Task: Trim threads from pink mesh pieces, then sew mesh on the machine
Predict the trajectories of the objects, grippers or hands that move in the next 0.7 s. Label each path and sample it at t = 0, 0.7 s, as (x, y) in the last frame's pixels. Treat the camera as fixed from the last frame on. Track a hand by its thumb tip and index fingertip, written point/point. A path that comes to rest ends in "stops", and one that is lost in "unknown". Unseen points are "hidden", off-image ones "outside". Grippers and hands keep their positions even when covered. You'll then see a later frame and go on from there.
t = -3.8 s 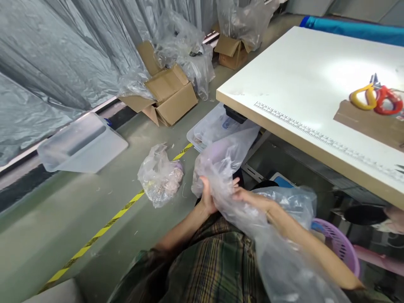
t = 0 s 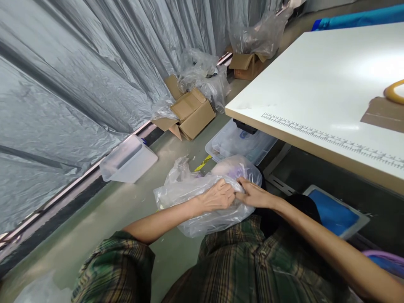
large clear plastic bag: (211, 202) (219, 199)
left hand: (233, 199)/(228, 202) (260, 219)/(257, 206)
right hand: (237, 196)/(236, 189) (251, 199)/(260, 209)

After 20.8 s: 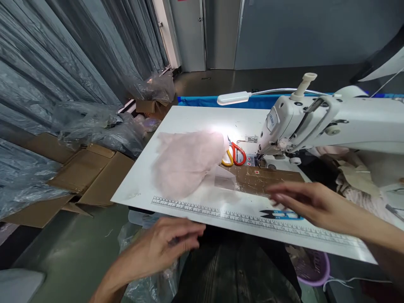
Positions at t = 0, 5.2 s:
pink mesh pieces: (188, 162) (202, 152)
left hand: (195, 241)/(206, 231) (186, 141)/(176, 144)
right hand: (278, 203)/(266, 197) (252, 184)/(247, 169)

